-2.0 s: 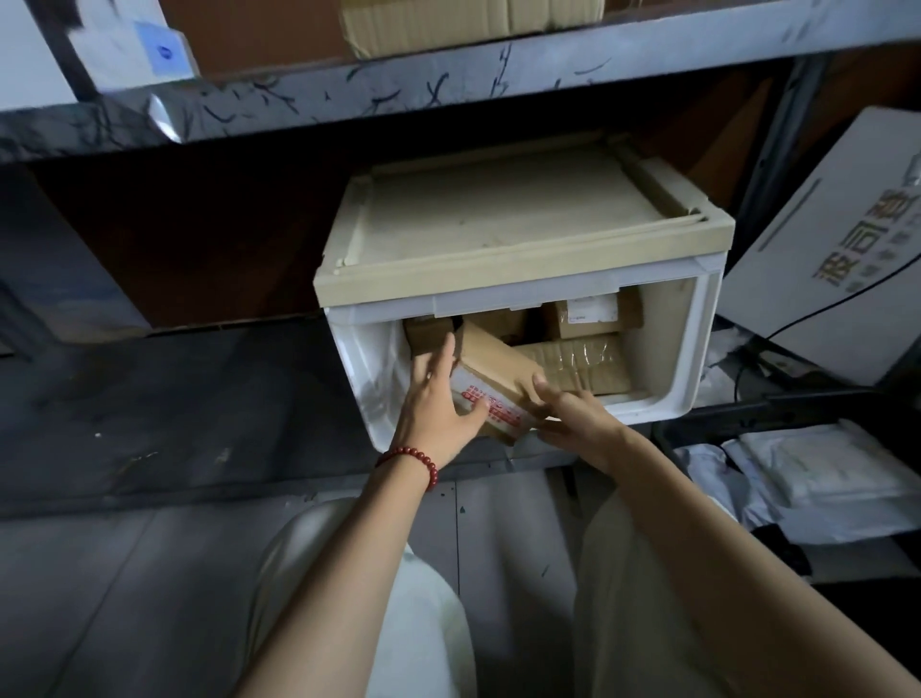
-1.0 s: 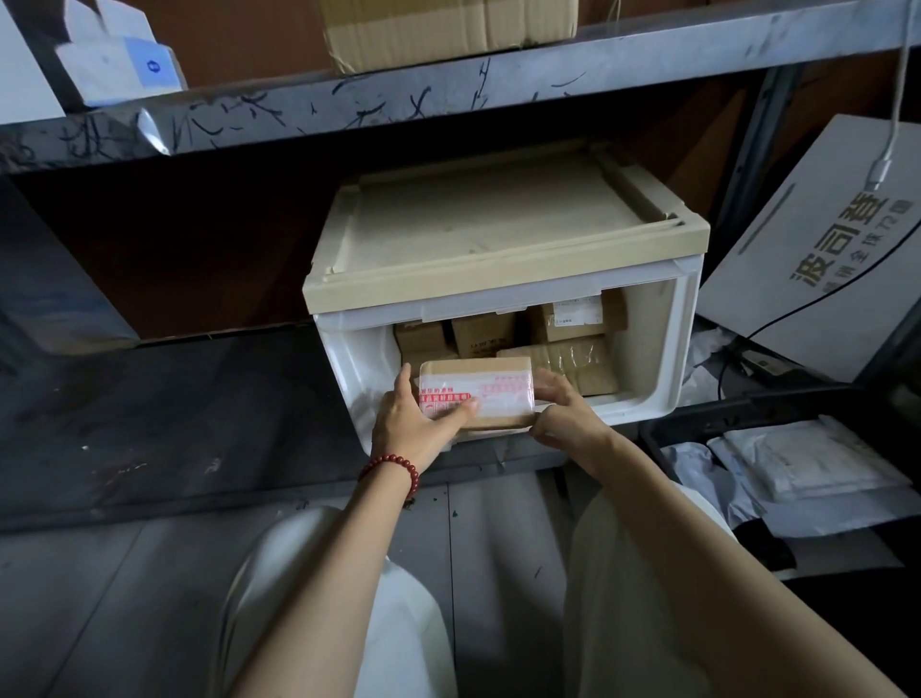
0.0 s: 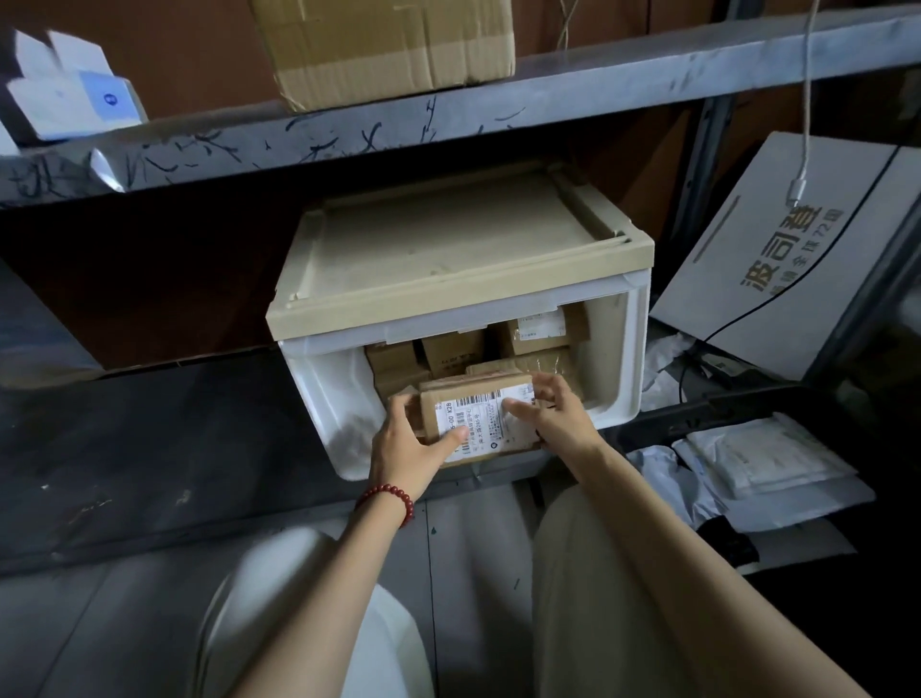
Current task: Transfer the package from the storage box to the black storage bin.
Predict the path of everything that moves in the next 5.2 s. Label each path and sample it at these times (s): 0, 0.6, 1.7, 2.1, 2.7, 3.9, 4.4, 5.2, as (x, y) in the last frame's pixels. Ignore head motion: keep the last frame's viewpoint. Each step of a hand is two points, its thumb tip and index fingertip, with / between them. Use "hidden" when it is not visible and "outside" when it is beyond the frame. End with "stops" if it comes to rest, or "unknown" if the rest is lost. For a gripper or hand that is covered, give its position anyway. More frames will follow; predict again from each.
small cardboard box with red-printed tape: (479, 417) (692, 440) (670, 469) stops
small cardboard box with wraparound white label: (544, 328) (544, 328) (544, 328) (544, 328) (544, 328) (544, 328) (542, 332) (506, 346)
left hand: (464, 429)/(422, 400) (673, 423)/(646, 390) (679, 470)/(662, 436) (681, 483)/(661, 440) (612, 414)/(586, 396) (515, 359)/(494, 321) (514, 347)/(495, 320) (489, 346)/(461, 332)
right hand: (504, 400)/(523, 379) (734, 428)/(762, 402) (710, 485)/(711, 492) (719, 483)/(720, 484) (643, 439)/(651, 423) (548, 346)/(575, 312) (547, 340)/(586, 314) (525, 361)/(553, 354)

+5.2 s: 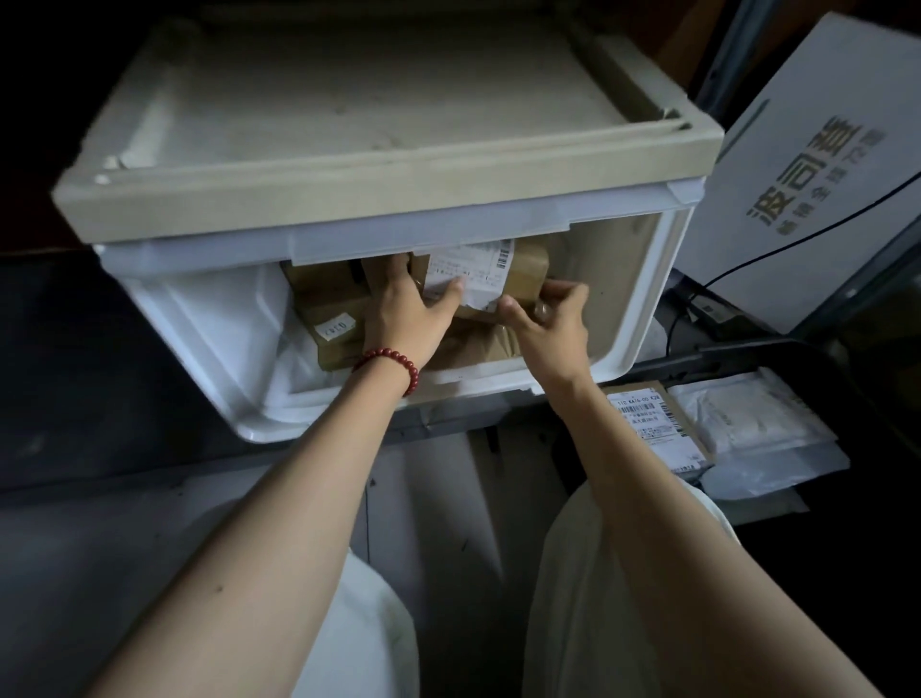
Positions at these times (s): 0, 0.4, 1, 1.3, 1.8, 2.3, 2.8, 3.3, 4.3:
small cardboard box with wraparound white label: (479, 276) (456, 310) (427, 386) (414, 364) (384, 385) (403, 353) (401, 378) (464, 354) (827, 446)
left hand: (457, 275)/(417, 250) (431, 337)/(380, 320) (392, 401)/(339, 344) (394, 395)/(335, 341) (387, 401)/(299, 359) (398, 402)/(343, 339) (395, 396)/(334, 334) (435, 359)/(390, 329) (840, 482)/(782, 389)
right hand: (504, 299)/(541, 292) (469, 353)/(526, 307) (443, 402)/(488, 355) (445, 409)/(481, 353) (478, 423)/(463, 353) (481, 423)/(474, 365) (476, 354)/(453, 377) (534, 346)/(543, 347) (886, 479)/(916, 460)

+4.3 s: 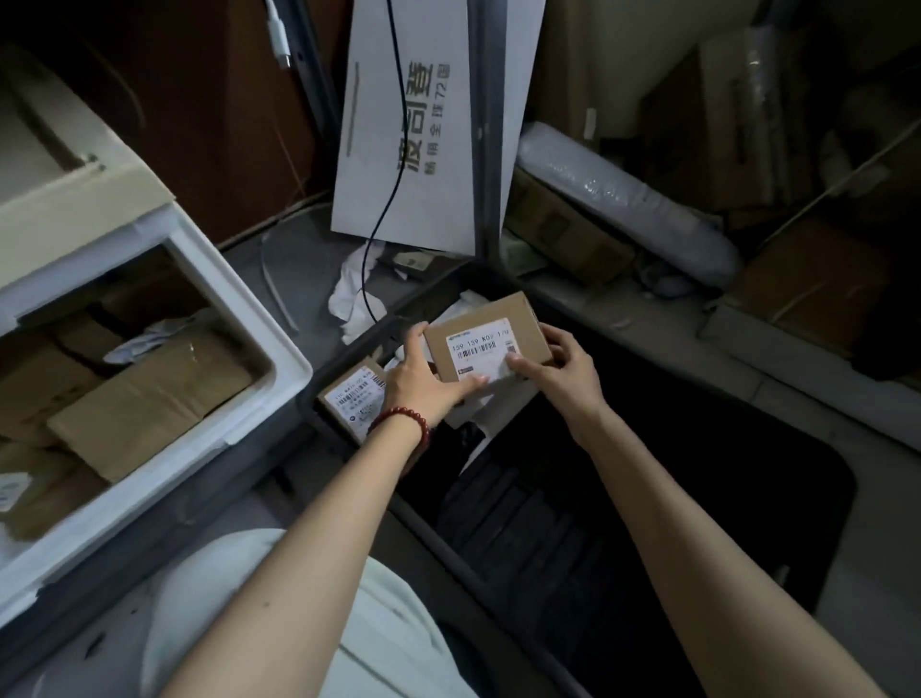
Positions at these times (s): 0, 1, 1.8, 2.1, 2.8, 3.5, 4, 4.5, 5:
small cardboard box with wraparound white label: (486, 345) (410, 338) stops
crumpled white plastic mailer: (148, 340) (148, 340) (148, 340) (148, 340) (148, 340) (142, 339) (80, 377) (39, 522) (31, 522)
left hand: (483, 376)/(427, 322) (392, 374)/(360, 331) (100, 462)/(61, 429) outside (105, 395)/(63, 361) (126, 351)/(102, 343) (54, 409)/(48, 399) outside outside
right hand: (506, 357)/(530, 326) (424, 362)/(435, 317) (150, 435)/(172, 370) (76, 482)/(101, 412) (163, 362)/(181, 317) (149, 340)/(169, 312) (94, 395)/(91, 376) (28, 498)/(45, 471) (31, 484)/(48, 457)

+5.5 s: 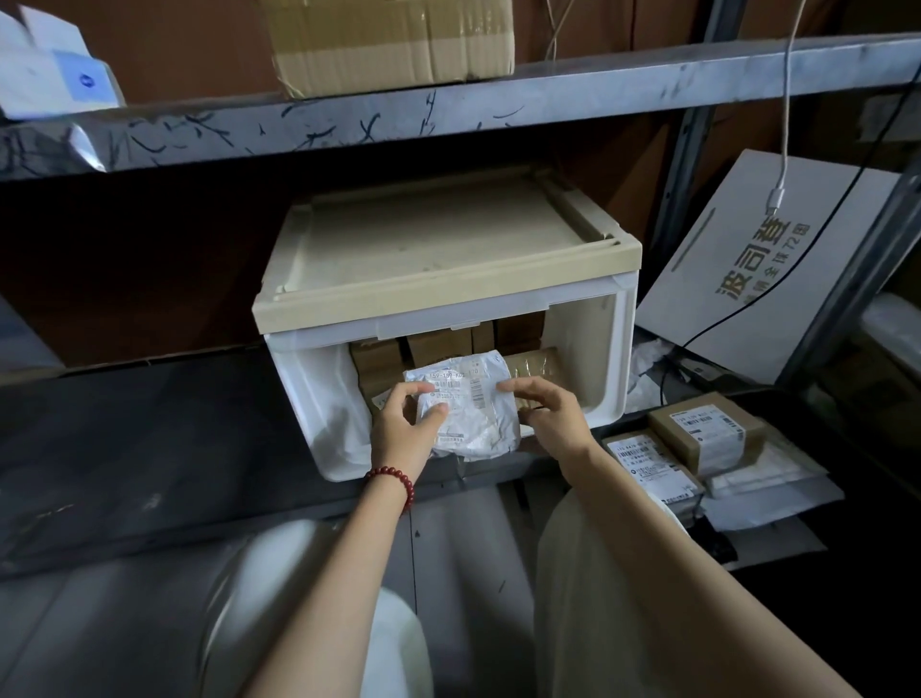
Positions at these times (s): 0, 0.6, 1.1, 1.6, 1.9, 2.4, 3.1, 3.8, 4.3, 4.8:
crumpled white plastic mailer: (465, 406) (467, 404) (491, 410) (612, 417) (716, 434) (828, 442) (796, 437) (801, 448) stops
left hand: (442, 404)/(435, 390) (423, 365)/(441, 397) (483, 405)/(463, 398) (602, 402)/(577, 390) (708, 407)/(674, 390) (815, 439)/(776, 393) (784, 429)/(783, 390) (760, 417)/(741, 391) (688, 407)/(667, 393) (439, 407)/(420, 390)
right hand: (533, 422)/(499, 395) (493, 393)/(495, 395) (512, 381)/(528, 398) (636, 384)/(635, 401) (749, 407)/(744, 408) (829, 463)/(849, 453) (795, 453)/(807, 446) (782, 441)/(819, 436) (716, 431)/(724, 421) (511, 405)/(522, 389)

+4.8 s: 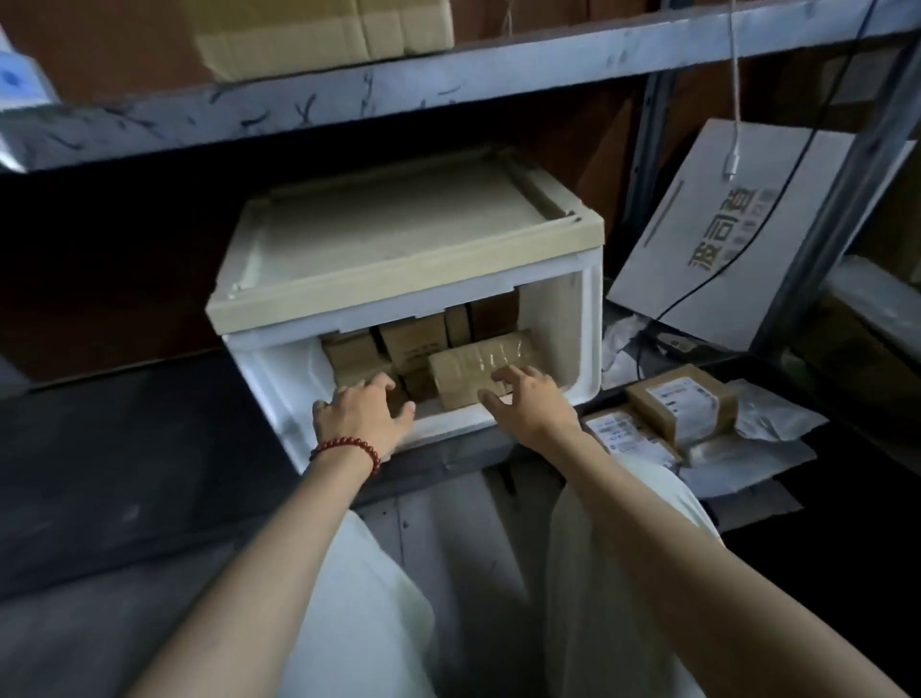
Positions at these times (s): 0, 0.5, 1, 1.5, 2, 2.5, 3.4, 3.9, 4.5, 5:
larger taped cardboard box: (484, 368) (484, 368) (482, 367) (465, 371) (436, 387) (420, 389) (429, 400) (416, 429) (421, 422) (449, 415)
left hand: (410, 397)/(391, 381) (424, 389)/(401, 355) (460, 370)/(413, 346) (446, 359)/(415, 348) (403, 372)/(353, 367) (388, 396)/(362, 397) (382, 382)/(343, 372) (379, 419)/(342, 400) (368, 458)/(345, 439) (420, 443)/(351, 402)
right hand: (482, 390)/(495, 373) (485, 383)/(517, 345) (478, 370)/(538, 352) (479, 353)/(525, 350) (479, 370)/(508, 369) (463, 407)/(489, 380) (501, 376)/(499, 372) (502, 406)/(488, 394) (495, 378)/(488, 394) (497, 390)/(517, 375)

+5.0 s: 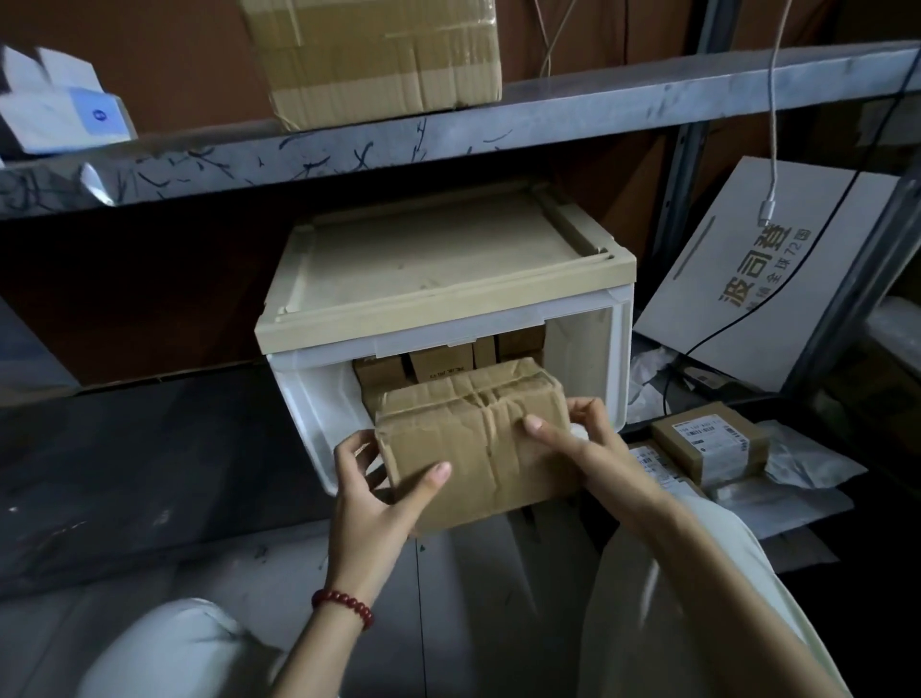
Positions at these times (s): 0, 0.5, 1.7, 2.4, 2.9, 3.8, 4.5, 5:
larger taped cardboard box: (478, 445) (771, 401) (842, 597) (848, 585) (848, 585) (848, 585) hidden hidden
left hand: (450, 472)/(385, 427) (779, 377)/(681, 331) (828, 638)/(797, 578) (802, 621)/(773, 564) (713, 471)/(687, 441) (394, 452)/(373, 407) (422, 401)/(395, 361) (430, 381)/(400, 345)
right hand: (526, 424)/(545, 408) (877, 376)/(851, 369) (900, 641)/outside (856, 621)/outside (720, 487)/(748, 464) (433, 441)/(458, 391) (467, 386)/(489, 359) (459, 363)/(483, 338)

